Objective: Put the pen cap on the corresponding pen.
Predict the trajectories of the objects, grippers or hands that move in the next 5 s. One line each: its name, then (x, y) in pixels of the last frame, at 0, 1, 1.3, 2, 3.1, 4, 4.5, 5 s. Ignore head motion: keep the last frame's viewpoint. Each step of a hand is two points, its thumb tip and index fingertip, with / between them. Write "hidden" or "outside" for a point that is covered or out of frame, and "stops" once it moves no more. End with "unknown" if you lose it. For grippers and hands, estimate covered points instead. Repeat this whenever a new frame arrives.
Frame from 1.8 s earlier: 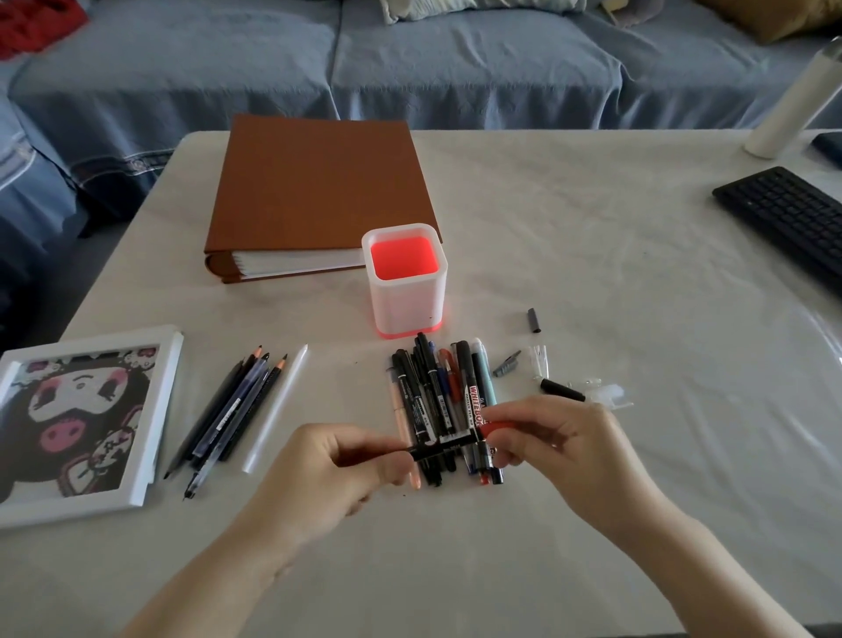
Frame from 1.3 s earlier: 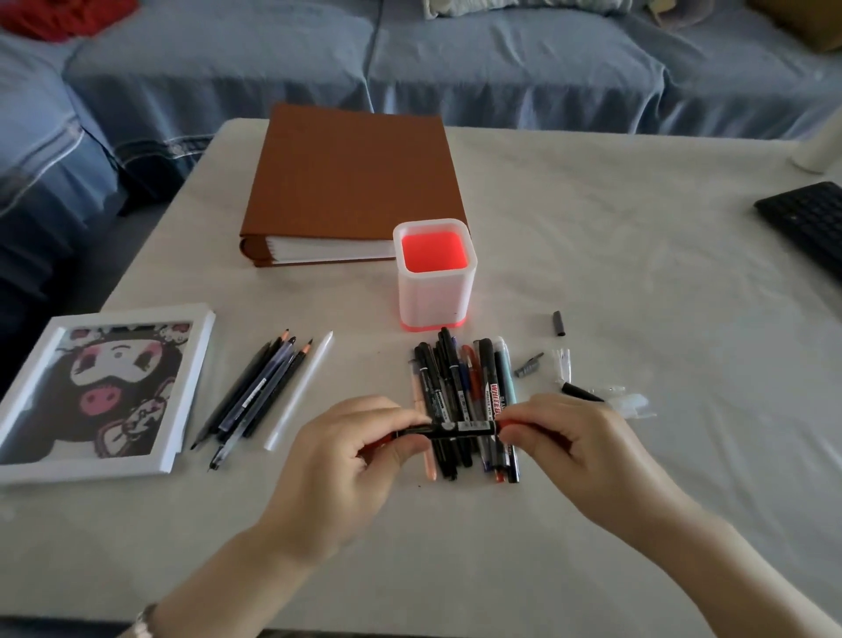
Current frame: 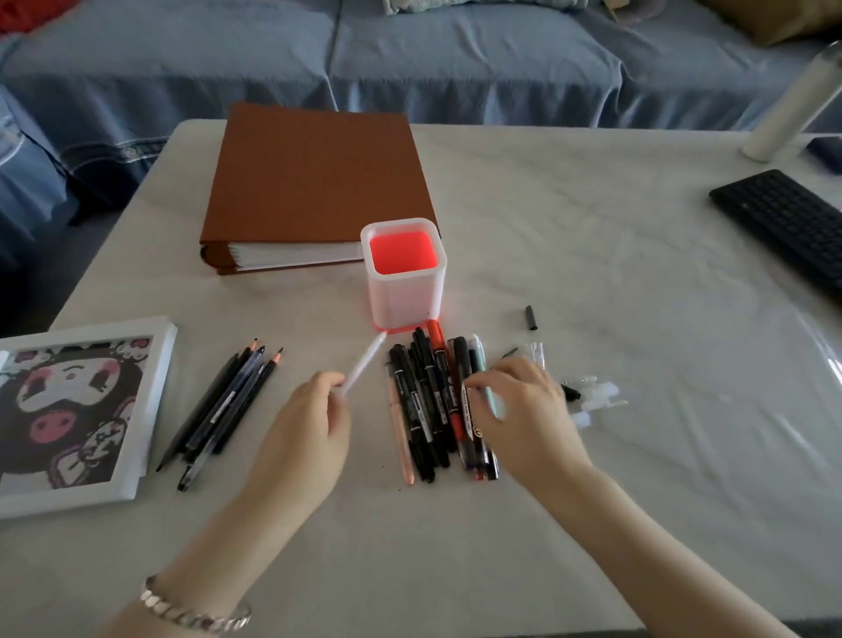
white pen: (347, 383) (431, 417) (427, 425) (441, 418) (446, 407) stops
white translucent pen cap: hidden (527, 364) (493, 372) (485, 383) (433, 351) stops
black cosmetic pencil: (247, 401) (247, 401) (247, 401) (247, 401) (342, 392) (391, 414) (409, 416) (399, 428)
clear pencil cap: (537, 354) (537, 354) (537, 354) (537, 354) (537, 354) (516, 356) (504, 357) (453, 391)
left hand: (340, 388)/(347, 373) (422, 431)/(438, 427) (423, 438)/(439, 433) (436, 424)/(447, 430) (343, 396)/(343, 387) (385, 425)/(391, 426) (406, 428)/(416, 427) (407, 433)/(423, 437)
right hand: (472, 389)/(462, 382) (528, 357)/(530, 340) (506, 356)/(503, 357) (476, 378)/(468, 361) (506, 391)/(491, 382) (524, 344)/(533, 351) (511, 351)/(507, 342) (441, 394)/(437, 362)

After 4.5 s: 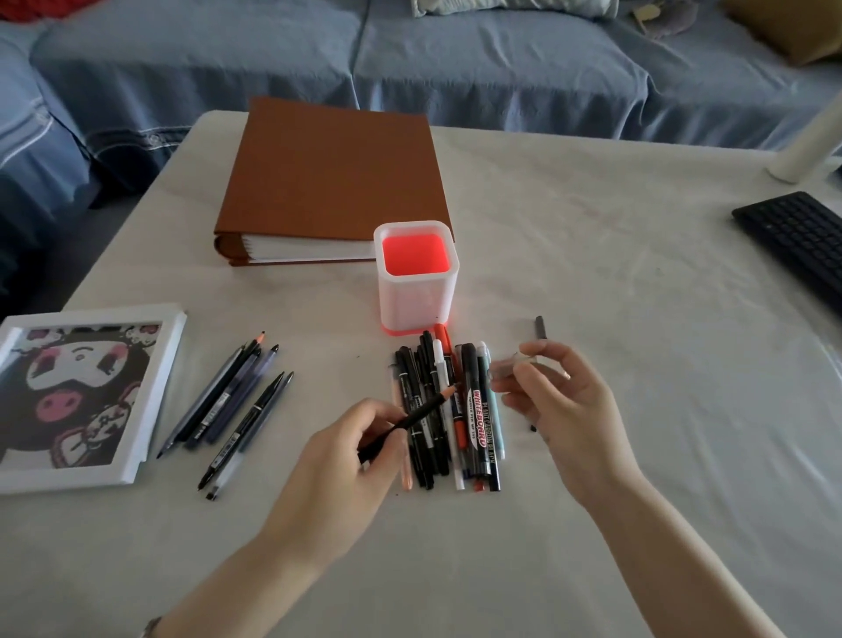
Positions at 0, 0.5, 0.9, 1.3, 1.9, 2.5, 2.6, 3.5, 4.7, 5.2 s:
black cosmetic pencil: (407, 422) (383, 437) (381, 451) (446, 424) (454, 436) stops
clear pencil cap: (508, 367) (454, 399) (455, 385) (469, 352) (459, 367) (459, 367) (459, 367) (459, 367) hidden hidden
gel pen with clear barrel: (250, 437) (250, 437) (250, 437) (279, 405) (347, 415) (370, 411) (370, 413) (388, 419) (414, 411) (437, 439)
clear gel pen cap: (553, 388) (553, 388) (553, 388) (553, 388) (566, 375) (524, 365) (537, 369) (536, 358) (434, 372) (410, 372)
black twin-tip marker: (242, 430) (242, 430) (242, 430) (242, 430) (242, 430) (242, 430) (242, 430) (242, 430) (242, 430) (259, 424)
left hand: (404, 433)/(414, 433) (405, 439)/(420, 444) (378, 435)/(395, 443) (252, 473)/(260, 445) (351, 410)/(357, 394) (378, 406)/(394, 412) (377, 410)/(390, 417) (399, 418)/(412, 429) (421, 419)/(448, 416) (250, 450)/(249, 441)
right hand: (515, 361)/(512, 352) (442, 401)/(439, 368) (436, 401)/(442, 345) (456, 362)/(466, 331) (549, 366)/(553, 358) (517, 371)/(521, 350) (528, 380)/(525, 363) (534, 340)/(527, 322) (454, 382)/(467, 350) (431, 366)/(422, 345)

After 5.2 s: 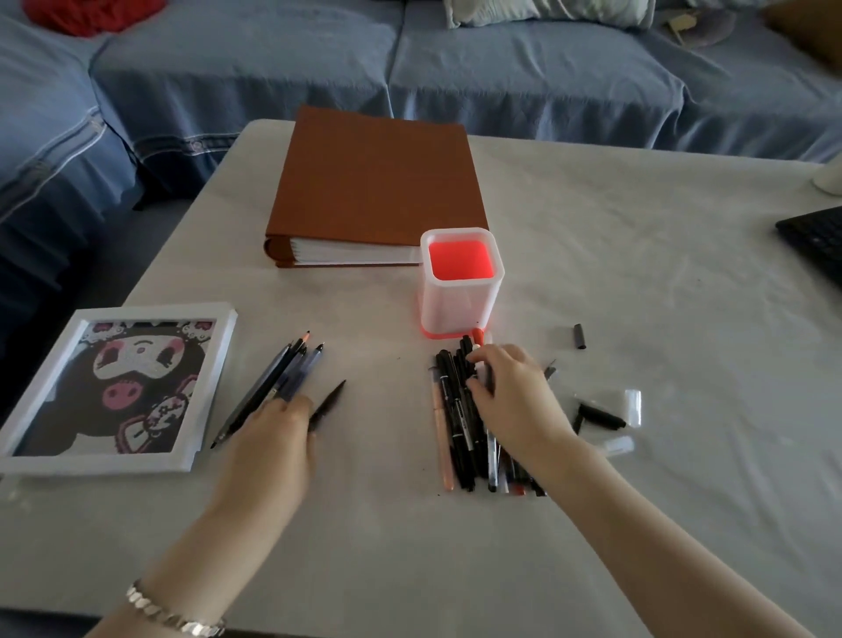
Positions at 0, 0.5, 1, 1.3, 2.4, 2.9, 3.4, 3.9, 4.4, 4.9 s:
gel pen with clear barrel: (491, 441) (485, 459) stops
black twin-tip marker: (316, 417) (411, 407) (467, 412) (492, 414) (424, 401) (409, 401) (445, 403) (457, 411) (472, 447) (508, 394)
large black marker cap: (603, 418) (598, 415) (610, 380) (582, 394) (437, 359) (365, 380) (384, 385) (395, 398) (412, 446) (478, 368)
small black marker cap: (578, 422) (578, 422) (578, 422) (577, 424) (576, 431) (544, 407) (516, 428) (524, 424) (528, 442) hidden
left hand: (300, 443)/(300, 434) (406, 404)/(408, 395) (454, 421)/(459, 411) (464, 429)/(471, 405) (413, 389)/(426, 383) (397, 389)/(386, 375) (418, 391)/(400, 362) (435, 410)/(416, 390) (458, 465)/(443, 446) (331, 395)/(322, 371)
right hand: (478, 370)/(468, 348) (603, 407)/(596, 402) (585, 378)/(571, 370) (548, 396)/(531, 383) (583, 407)/(584, 410) (544, 416)/(522, 403) (512, 432)/(506, 421) (520, 430)/(512, 419) (529, 437)/(521, 449) (516, 409)/(513, 423)

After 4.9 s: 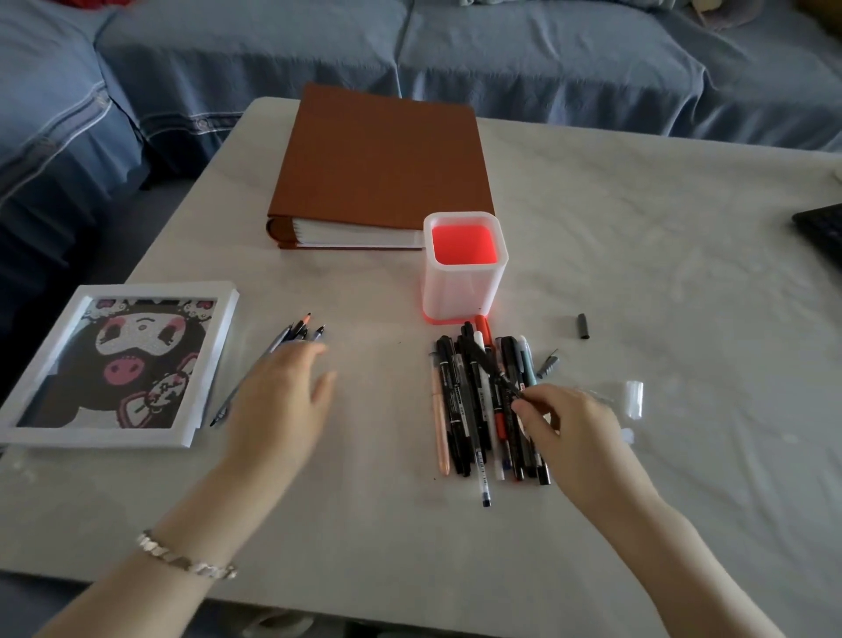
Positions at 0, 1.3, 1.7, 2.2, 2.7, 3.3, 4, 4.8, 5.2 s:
dark purple pen: (316, 337) (420, 405) (444, 416) (459, 432) (497, 425) (485, 414) (508, 415) stops
frosted pen cap: (626, 435) (586, 417) (552, 408) (549, 411) (542, 412) (538, 371) (498, 348) stops
dark purple pen with label: (277, 376) (277, 376) (277, 376) (277, 376) (277, 376) (277, 376) (296, 367) (443, 387) (460, 409)
frosted pen cap: (633, 399) (633, 399) (633, 399) (633, 399) (633, 399) (633, 399) (633, 399) (598, 368) (556, 358)
left hand: (328, 377)/(320, 354) (421, 408)/(431, 416) (443, 423)/(457, 429) (464, 446)/(470, 425) (500, 434)/(502, 423) (392, 383)/(403, 390) (284, 374)/(280, 375) (443, 396)/(454, 398) (454, 420)/(471, 412)
right hand: (513, 396)/(510, 410) (555, 427)/(573, 420) (550, 399)/(542, 400) (556, 398)/(533, 398) (552, 374)/(542, 412) (500, 378)/(483, 397) (553, 374)/(552, 351) (569, 375)/(577, 361) (558, 366)/(566, 330)

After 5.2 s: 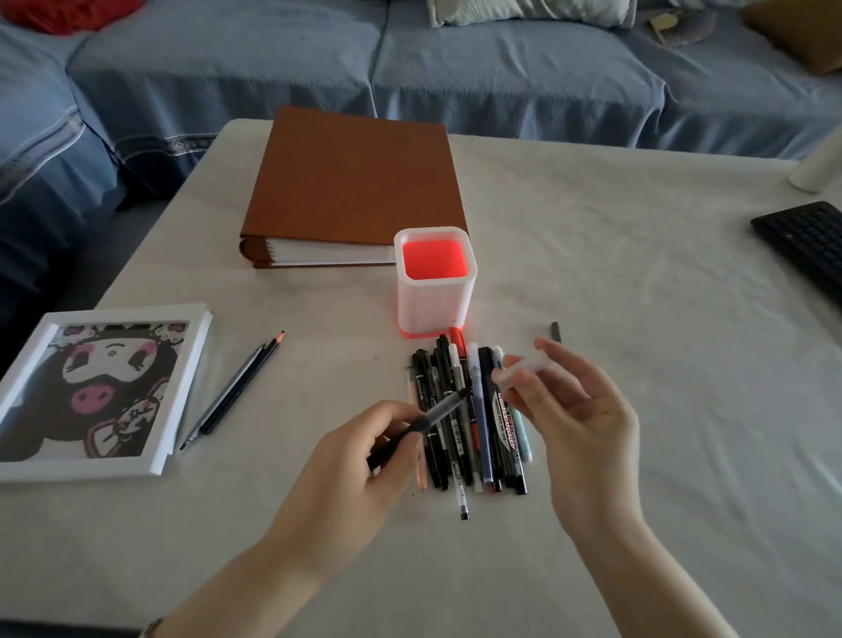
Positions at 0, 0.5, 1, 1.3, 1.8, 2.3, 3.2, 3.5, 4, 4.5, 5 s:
dark purple pen with label: (416, 426) (423, 430) (386, 413) (472, 423) (482, 424) stops
frosted pen cap: (516, 370) (490, 385) (452, 367) (486, 351) (470, 359) stops
black cosmetic pencil: (242, 383) (242, 383) (242, 383) (255, 355) (317, 386) (411, 405) (447, 421) (453, 426) (449, 419) (460, 424) (460, 424)
clear pencil cap: (564, 405) (564, 405) (564, 405) (564, 405) (549, 391) (535, 379) (502, 405) (500, 398) (450, 345) (452, 355) (452, 355)
grey double-ended pen: (222, 397) (222, 397) (222, 397) (222, 397) (222, 397) (222, 397) (222, 397) (222, 397) (239, 375) (327, 395) (391, 400)
grey pen cap with clip: (522, 372) (522, 372) (522, 372) (522, 372) (522, 372) (522, 372) (522, 372) (522, 372) (522, 372) (522, 372) (548, 373)
left hand: (424, 435)/(439, 426) (442, 437)/(451, 439) (371, 382)/(369, 403) (253, 396)/(251, 378) (315, 394)/(318, 387) (410, 414)/(416, 407) (434, 433)/(447, 413) (446, 430)/(477, 428) (242, 411)/(239, 369) (322, 400)/(333, 389) (401, 394)/(410, 406)
right hand: (520, 378)/(528, 342) (479, 391)/(491, 361) (429, 376)/(453, 324) (477, 361)/(485, 312) (534, 374)/(526, 357) (530, 380)/(531, 382) (484, 397)/(477, 401) (481, 409)/(482, 408) (434, 356)/(442, 330) (540, 370)/(519, 348) (544, 372)/(535, 367)

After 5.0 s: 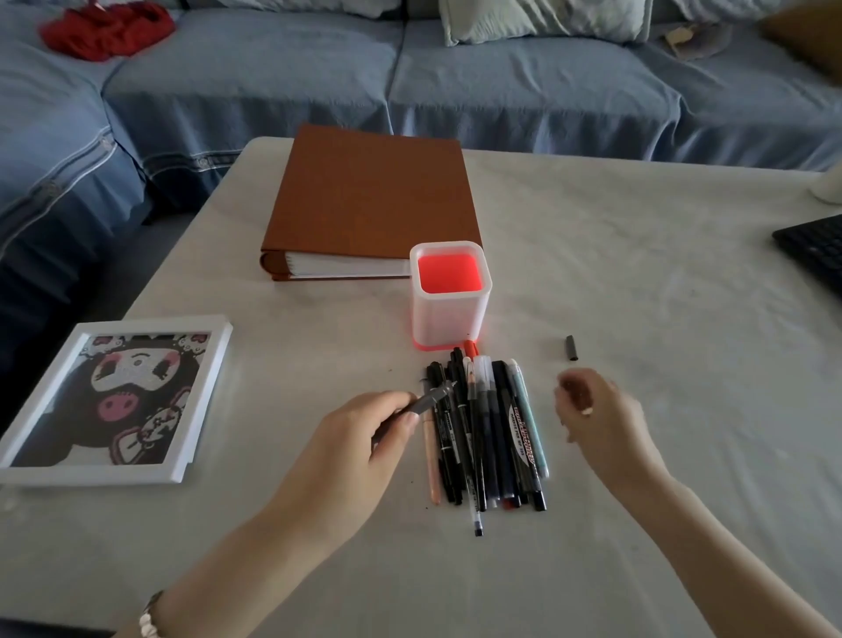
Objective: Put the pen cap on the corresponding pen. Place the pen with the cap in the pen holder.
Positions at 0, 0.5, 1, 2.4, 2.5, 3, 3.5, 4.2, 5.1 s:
grey double-ended pen: (408, 413) (464, 423) (465, 428) (361, 399) (371, 394) (396, 382) (397, 386) (443, 415) (510, 215)
grey pen cap with clip: (564, 388) (515, 396) (496, 419) (343, 332) (341, 335) (323, 375) (320, 381) (376, 408) (463, 243)
small dark grey pen cap: (571, 347) (571, 347) (571, 347) (563, 362) (561, 383) (522, 390) (509, 399) (515, 425) (554, 200)
white and red pen holder: (450, 295) (450, 295) (450, 295) (450, 295) (450, 295) (450, 295) (450, 295) (450, 295) (423, 290)
left hand: (417, 408)/(426, 420) (466, 438)/(483, 417) (480, 437)/(483, 430) (359, 366)/(368, 356) (364, 364)/(376, 351) (373, 371)/(356, 363) (378, 380)/(357, 371) (433, 419)/(438, 411) (403, 301)/(396, 298)
right hand: (560, 387)/(551, 381) (519, 382)/(518, 371) (505, 410)/(510, 398) (557, 365)/(556, 360) (560, 391)/(544, 379) (531, 389)/(520, 386) (514, 397)/(505, 391) (516, 425)/(502, 415) (477, 230)/(482, 223)

